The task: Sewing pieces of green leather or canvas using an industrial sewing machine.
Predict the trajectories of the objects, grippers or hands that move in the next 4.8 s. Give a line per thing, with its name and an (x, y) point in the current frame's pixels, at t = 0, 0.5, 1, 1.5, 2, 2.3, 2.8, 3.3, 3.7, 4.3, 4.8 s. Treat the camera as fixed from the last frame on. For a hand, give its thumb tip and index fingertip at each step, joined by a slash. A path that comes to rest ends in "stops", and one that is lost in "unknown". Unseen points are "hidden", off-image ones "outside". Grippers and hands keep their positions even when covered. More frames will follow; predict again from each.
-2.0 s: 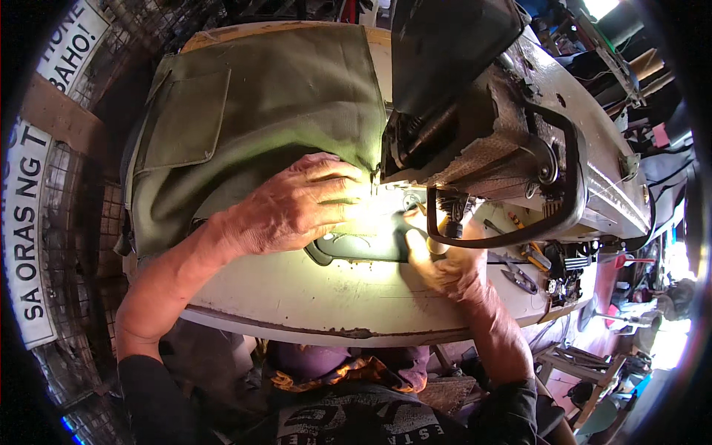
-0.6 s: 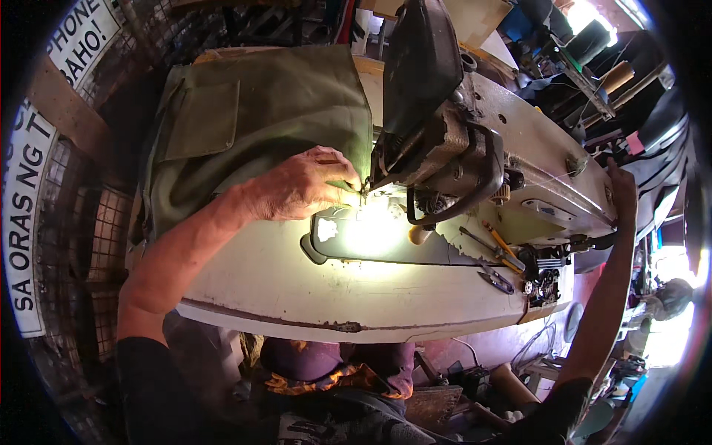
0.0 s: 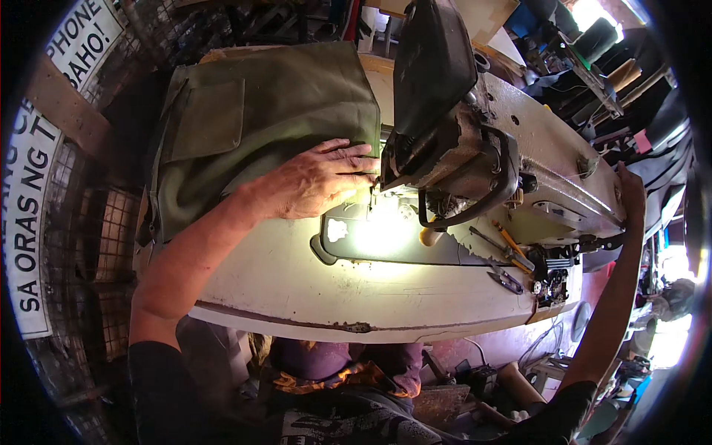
green canvas panel with pocket: (267, 128) (262, 125) (257, 133) (259, 132) (239, 175) (253, 300) (272, 295) (274, 276) (270, 268) (277, 232) (302, 257)
black sewing machine handwheel: (623, 198) (627, 216) (617, 212) (620, 223) stops
left hand: (350, 196)/(369, 182) (350, 196)/(369, 178) (211, 199)/(225, 161) (193, 200)/(197, 182) (202, 279)/(201, 276) (337, 313)/(328, 307) (353, 239)/(367, 214) (358, 217)/(373, 189) (339, 259)/(355, 218) (346, 209)/(358, 168) (331, 241)/(346, 207)
right hand: (623, 172)/(621, 166) (630, 222)/(632, 206) (631, 208)/(635, 203) (242, 210)/(236, 174) (234, 270)/(240, 243) (336, 359)/(317, 335) (360, 371)/(343, 347) (366, 343)/(352, 320) (368, 340)/(350, 315) (377, 289)/(358, 256) (390, 362)/(390, 352)

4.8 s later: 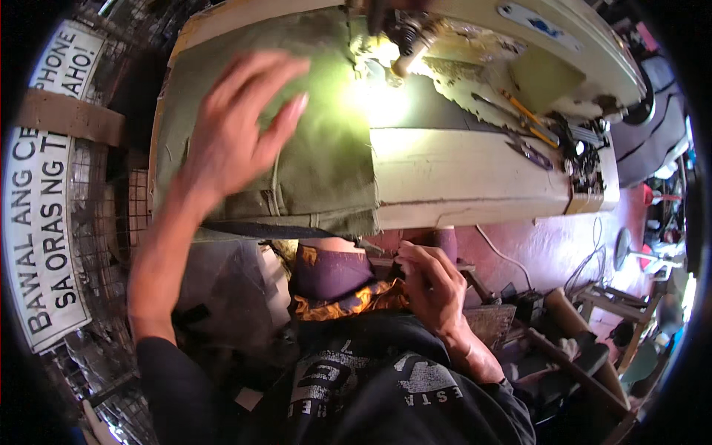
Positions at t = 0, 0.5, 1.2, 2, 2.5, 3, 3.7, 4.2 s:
green canvas panel with pocket: (278, 128) (274, 138) (271, 133) (273, 139) (272, 139) (262, 140) (242, 134) (244, 126)
left hand: (306, 108)/(310, 68) (328, 266)/(337, 254) (331, 219)/(343, 198) (333, 243)/(352, 223) (335, 242)/(355, 227) (330, 246)/(344, 226) (350, 179)/(351, 157) (356, 191)/(350, 157)
right hand: (410, 257)/(407, 242) (382, 250)/(372, 239) (354, 231)/(341, 221) (354, 233)/(343, 220) (354, 242)/(346, 219) (369, 245)/(356, 209) (380, 238)/(366, 214) (379, 236)/(366, 215)

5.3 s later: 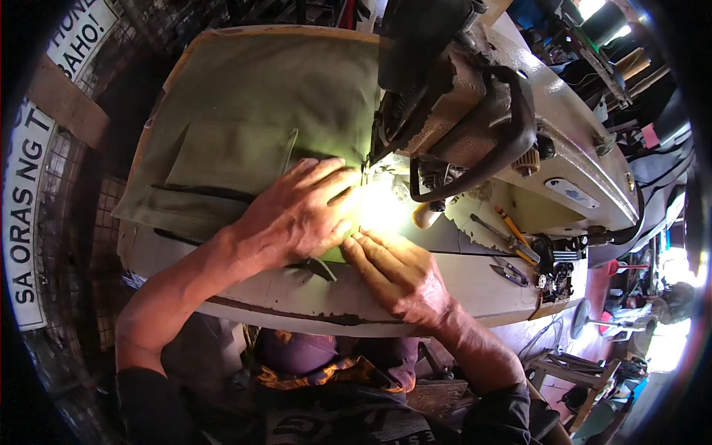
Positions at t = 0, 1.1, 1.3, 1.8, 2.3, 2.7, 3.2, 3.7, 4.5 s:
left hand: (347, 222)/(359, 194) (337, 250)/(345, 229) (336, 251)/(345, 234) (341, 240)/(345, 227) (339, 250)/(347, 239) (340, 249)/(355, 238) (338, 245)/(353, 235) (341, 251)/(354, 235) (339, 227)/(362, 207)
right hand: (369, 275)/(353, 245) (376, 255)/(366, 213) (381, 254)/(377, 215) (378, 244)/(375, 230) (371, 237)/(372, 223) (367, 228)/(372, 221) (396, 226)/(396, 212) (380, 264)/(369, 241) (374, 262)/(363, 235)

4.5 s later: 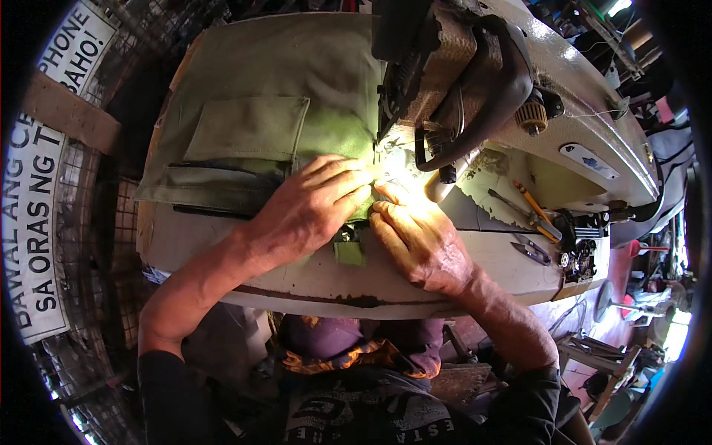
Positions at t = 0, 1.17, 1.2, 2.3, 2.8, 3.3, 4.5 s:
green canvas panel with pocket: (273, 115) (275, 97) (276, 96) (271, 79) (268, 79) (267, 81) (269, 86)
left hand: (354, 208)/(376, 186) (354, 204)/(364, 187) (354, 203)/(364, 186) (367, 169)/(370, 165) (367, 160)/(369, 157) (368, 155)/(367, 151) (370, 170)/(370, 163)
right hand: (391, 242)/(378, 215) (415, 221)/(402, 212) (416, 221)/(402, 211) (560, 244)/(586, 231) (558, 245)/(586, 233) (559, 245)/(585, 232) (561, 248)/(570, 234)

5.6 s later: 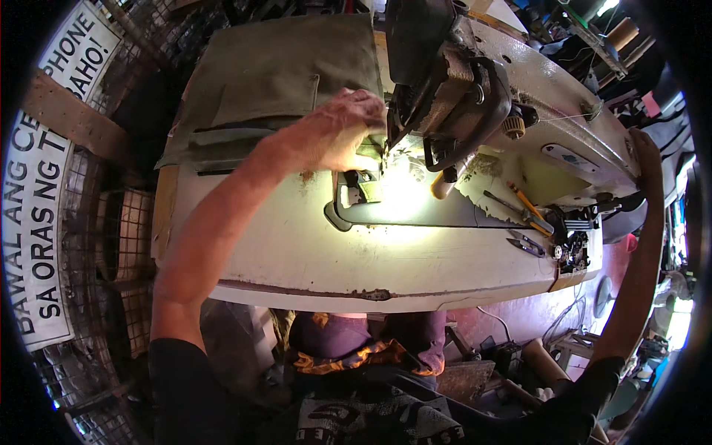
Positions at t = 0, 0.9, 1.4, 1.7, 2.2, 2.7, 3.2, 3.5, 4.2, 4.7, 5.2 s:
green canvas panel with pocket: (284, 95) (207, 195) (209, 254) (214, 241) (207, 235) (207, 234) (208, 233) (205, 234) (211, 235) stops
purple thread snips: (526, 244) (526, 244) (526, 241) (479, 229) (333, 189) (329, 179) (311, 169) (307, 172) (538, 231) (518, 238) hidden
black sewing machine handwheel: (639, 167) (628, 181) (637, 186) stops
left hand: (373, 162)/(381, 139) (291, 197)/(296, 167) (302, 193)/(294, 186) (329, 176)/(331, 172) (335, 173)/(341, 167) (336, 170)/(343, 166) (325, 160)/(325, 158) (330, 161)/(322, 159) (353, 176)/(362, 173) (358, 193)/(371, 189) (246, 64)/(224, 41)
right hand: (639, 145)/(636, 129) (638, 155)/(635, 151) (533, 254)/(532, 236) (491, 247)/(484, 224) (347, 208)/(337, 184) (341, 201)/(334, 189) (327, 176)/(319, 164) (320, 178)/(316, 173) (530, 231)/(541, 218) (512, 237)/(520, 216) (527, 230)/(529, 212)

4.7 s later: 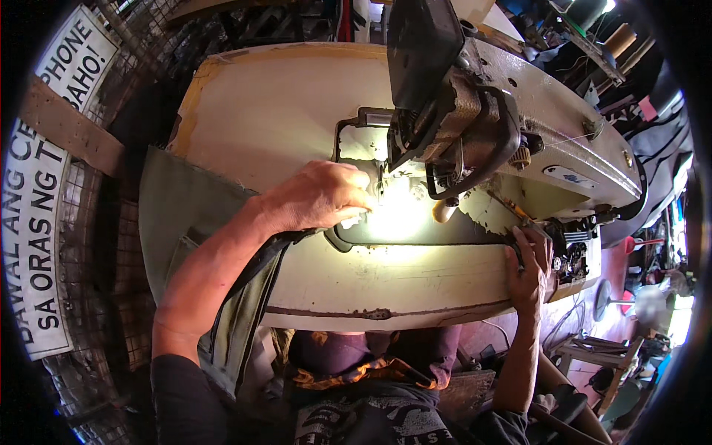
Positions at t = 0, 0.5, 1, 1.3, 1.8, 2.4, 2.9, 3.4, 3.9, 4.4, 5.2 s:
green canvas panel with pocket: (211, 256) (211, 256) (209, 255) (238, 266) (248, 264) (250, 268) (238, 278) (172, 362) (173, 385) (200, 360) (179, 419)
left hand: (358, 212)/(371, 208) (243, 80)/(221, 55) (332, 242)/(298, 185) (346, 221)/(320, 178) (358, 188)/(343, 168) (356, 150)/(350, 155) (338, 189)/(336, 166) (173, 407)/(161, 385) (130, 347)/(108, 348) (239, 335)/(225, 315) outside
right hand: (511, 250)/(519, 230) (525, 243)/(527, 225) (523, 240)/(527, 229) (528, 241)/(531, 226) (532, 254)/(538, 242) (391, 209)/(395, 190) (514, 226)/(523, 214) (368, 332)/(368, 291) (332, 320)/(331, 308) (283, 371)/(263, 360) (321, 241)/(311, 222)

